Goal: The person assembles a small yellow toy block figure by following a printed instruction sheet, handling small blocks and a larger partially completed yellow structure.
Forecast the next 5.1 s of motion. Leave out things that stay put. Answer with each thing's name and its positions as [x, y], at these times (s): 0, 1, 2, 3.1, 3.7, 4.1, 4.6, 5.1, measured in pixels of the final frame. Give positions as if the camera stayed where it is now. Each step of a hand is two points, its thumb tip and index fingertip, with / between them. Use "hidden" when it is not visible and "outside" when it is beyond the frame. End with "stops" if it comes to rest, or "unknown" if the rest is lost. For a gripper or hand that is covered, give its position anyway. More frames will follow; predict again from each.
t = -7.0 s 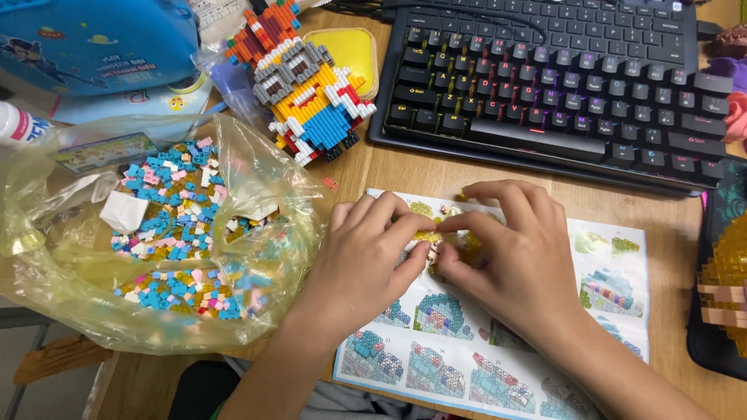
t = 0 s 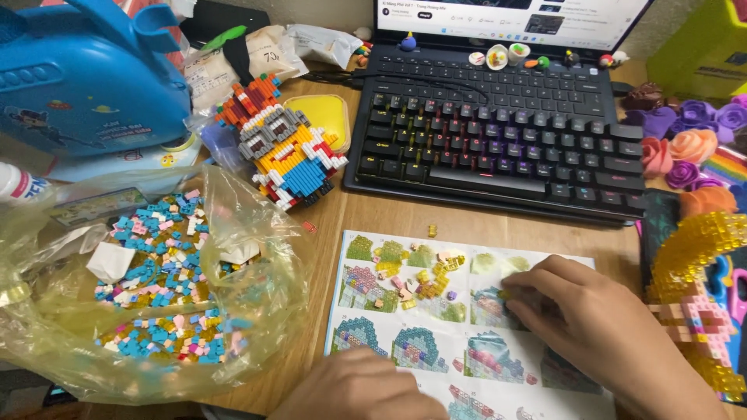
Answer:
small translucent yellow block assembly: [434, 283] [434, 283] [434, 283] [434, 283] [434, 283] [434, 283] [434, 283] [462, 255]
tiny yellow block cluster: [504, 295] [490, 290] [490, 290] [503, 275] [499, 265] [498, 264] stops
left hand: [427, 415]/[434, 415] [459, 382]/[445, 369] [448, 358]/[444, 346] [442, 349]/[439, 347] [426, 321]/[422, 285] [403, 303]/[404, 284] [386, 294]/[396, 271] [398, 290]/[403, 257]
right hand: [513, 308]/[507, 290] [497, 282]/[504, 225] [567, 274]/[548, 258] [515, 288]/[513, 275] [502, 286]/[499, 260] [459, 299]/[445, 276] [450, 297]/[433, 278] [474, 267]/[461, 248]

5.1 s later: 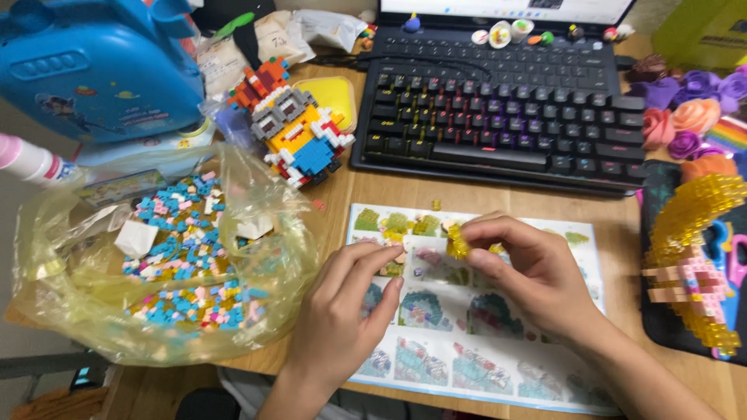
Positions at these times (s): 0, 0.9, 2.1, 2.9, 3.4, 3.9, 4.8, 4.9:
small translucent yellow block assembly: [456, 243] [486, 228] [494, 230] [495, 226] [496, 227] [497, 228] [504, 229] [504, 229]
left hand: [395, 281]/[400, 247] [469, 261]/[482, 214] [474, 262]/[472, 194] [477, 266]/[474, 196] [478, 269]/[474, 196] [478, 269]/[474, 196] [480, 268]/[478, 209] [479, 267]/[479, 211]
right hand: [474, 256]/[461, 237] [505, 249]/[474, 247] [504, 255]/[481, 256] [499, 265]/[486, 281] [497, 268]/[482, 277] [499, 269]/[480, 278] [502, 270]/[488, 282] [502, 272]/[489, 282]

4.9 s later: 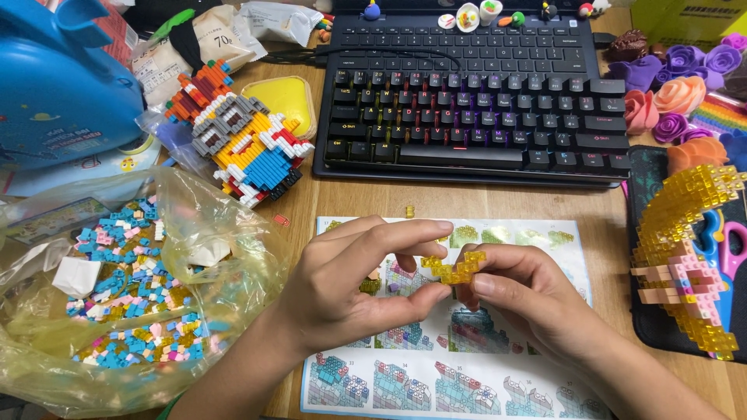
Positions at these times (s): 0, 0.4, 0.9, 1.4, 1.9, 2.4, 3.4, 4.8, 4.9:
small translucent yellow block assembly: [454, 268] [454, 269] [454, 270] [457, 275] [457, 276] [455, 277] [453, 281] [457, 351] [457, 351]
left hand: [447, 287]/[441, 228] [448, 288]/[441, 230] [448, 290]/[442, 234] [451, 292]/[444, 240] [451, 294]/[445, 238] [452, 295]/[443, 241] [450, 300]/[441, 246] [148, 352]/[136, 330] [150, 354]/[133, 326]
right hand: [477, 283]/[465, 294] [475, 284]/[465, 297] [479, 286]/[463, 295] [483, 284]/[471, 304] [481, 285]/[474, 308] [481, 286]/[471, 310] [485, 286]/[456, 264] [184, 339]/[176, 308] [190, 300]/[198, 271]

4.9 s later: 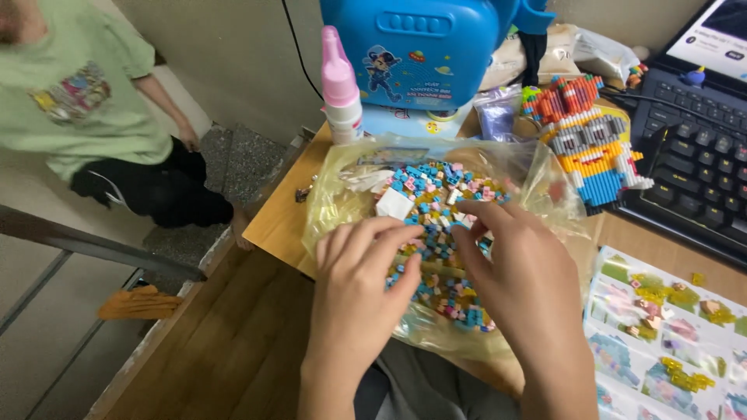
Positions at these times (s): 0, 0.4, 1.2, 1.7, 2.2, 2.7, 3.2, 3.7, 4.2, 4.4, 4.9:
tiny yellow block cluster: hidden hidden hidden outside outside [719, 316] [730, 340] [721, 342] stops
single translucent yellow block: hidden hidden [472, 282] [614, 316] [735, 346] [724, 346] [718, 341] [707, 346] stops
left hand: [415, 257]/[418, 229] [406, 257]/[410, 234] [471, 278]/[473, 263] [644, 380]/[646, 380] [701, 336]/[706, 314] [685, 339]/[695, 310] [692, 337]/[683, 335] [692, 341]/[679, 335] stops
right hand: [457, 229]/[455, 209] [432, 220]/[429, 223] [479, 292]/[463, 275] [622, 397]/[616, 380] outside/[745, 348] [725, 365]/[738, 343] [730, 358]/[725, 338] [723, 362]/[714, 345] stops

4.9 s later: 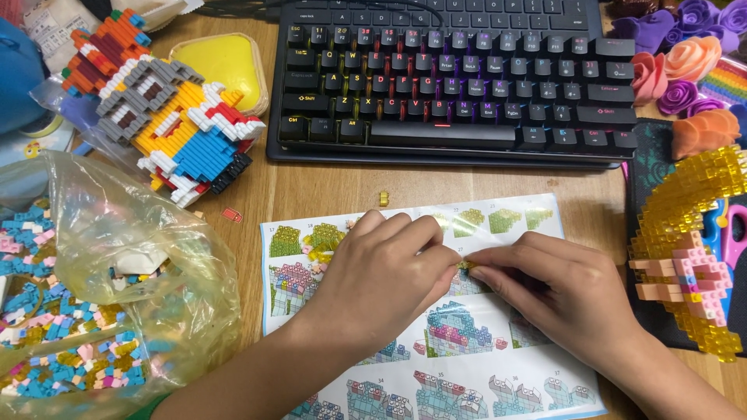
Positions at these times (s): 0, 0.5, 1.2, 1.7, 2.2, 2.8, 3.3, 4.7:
tiny yellow block cluster: [461, 265] [461, 264] [476, 267] hidden hidden [458, 280] [471, 276] [475, 265]
left hand: [453, 268]/[446, 267] [454, 263]/[443, 266] [451, 268]/[448, 264] [449, 261]/[459, 267] [445, 254]/[457, 266] [430, 261]/[429, 287] [456, 270]/[438, 280] [461, 252]/[462, 222]
right hand: [480, 277]/[472, 259] [476, 267]/[472, 255] [471, 97]/[441, 69] outside outside [495, 278]/[491, 254] [482, 282]/[484, 268] [481, 271]/[488, 258]

